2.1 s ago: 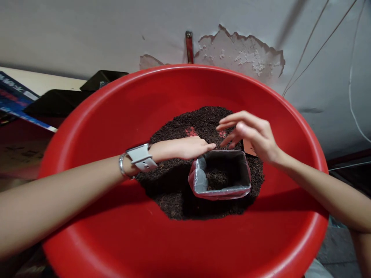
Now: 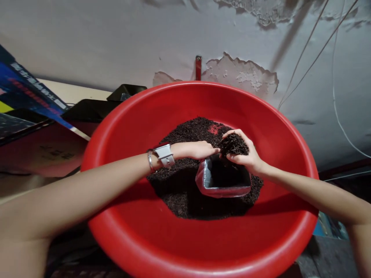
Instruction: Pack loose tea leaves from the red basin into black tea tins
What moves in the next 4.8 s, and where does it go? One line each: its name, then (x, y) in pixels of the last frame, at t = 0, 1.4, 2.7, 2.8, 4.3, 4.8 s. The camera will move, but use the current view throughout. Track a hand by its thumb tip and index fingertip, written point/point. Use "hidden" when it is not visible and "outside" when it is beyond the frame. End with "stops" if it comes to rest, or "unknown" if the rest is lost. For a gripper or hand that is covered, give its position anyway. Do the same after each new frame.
handful of dark tea leaves: (234, 145) (232, 152) (233, 156) (234, 155) hidden hidden
right hand: (227, 159)/(226, 141) (224, 165)/(222, 155) (224, 164)/(221, 167) (225, 162)/(222, 166) (236, 157)/(231, 153) unknown

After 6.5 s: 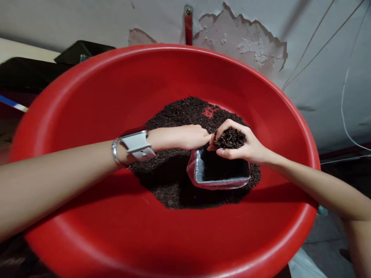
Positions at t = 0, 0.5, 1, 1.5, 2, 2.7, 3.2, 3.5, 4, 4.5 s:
clear plastic liner bag: (219, 169) (219, 169) (219, 169) (219, 169) (219, 169) (219, 169) (219, 169) (227, 168) (234, 169) (236, 165)
handful of dark tea leaves: (231, 139) (233, 139) (234, 139) (220, 160) hidden hidden hidden hidden hidden hidden
left hand: (210, 139)/(197, 149) (207, 141)/(196, 150) (206, 140)/(197, 149) (211, 139)/(198, 150) (212, 138)/(199, 151) (241, 156)/(251, 137) (218, 134)/(213, 139) (221, 144)/(211, 154) (214, 148)/(204, 138) (202, 133)/(191, 116)
right hand: (217, 154)/(221, 141) (219, 154)/(221, 144) (222, 151)/(223, 148) (224, 151)/(223, 151) (225, 147)/(224, 148) (250, 101)/(242, 111) (221, 134)/(222, 145) (225, 137)/(225, 150) (243, 146)/(247, 139) (257, 145)/(261, 132)

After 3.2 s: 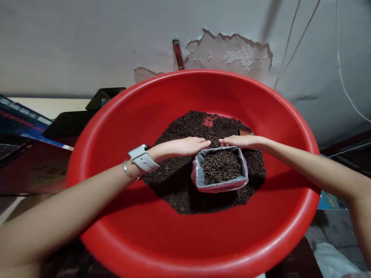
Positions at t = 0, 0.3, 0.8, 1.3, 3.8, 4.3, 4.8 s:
clear plastic liner bag: (220, 170) (220, 168) (220, 163) (215, 158) (210, 158) stops
handful of dark tea leaves: hidden hidden hidden hidden hidden (247, 90) (217, 165)
left hand: (213, 141)/(212, 146) (217, 149)/(211, 160) (208, 155)/(199, 147) (189, 145)/(181, 133) (220, 241)/(225, 213) (176, 205)/(202, 193) (169, 220)/(199, 199)
right hand: (218, 140)/(221, 150) (219, 143)/(223, 154) (237, 148)/(239, 141) (247, 146)/(249, 133) unknown

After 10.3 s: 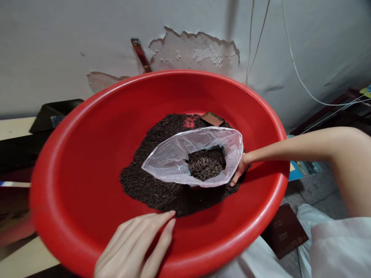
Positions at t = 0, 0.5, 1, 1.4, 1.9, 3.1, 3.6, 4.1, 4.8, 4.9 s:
clear plastic liner bag: (196, 157) (196, 157) (196, 157) (196, 157) (196, 157) (204, 153) (202, 155) (206, 162) (200, 164) (202, 163)
handful of dark tea leaves: hidden hidden hidden (203, 101) (210, 114) hidden hidden hidden hidden hidden

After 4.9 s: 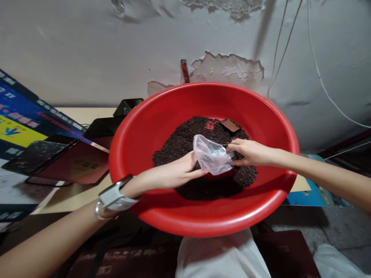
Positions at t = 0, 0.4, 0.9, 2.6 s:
clear plastic liner bag: (213, 156) (221, 154) (220, 151) (220, 159)
left hand: (209, 168)/(214, 150) (220, 164)/(222, 144) (228, 154)/(228, 149) (223, 159)/(220, 145)
right hand: (231, 162)/(227, 156) (228, 147)/(223, 148) (223, 158)/(209, 141) (228, 151)/(229, 154)

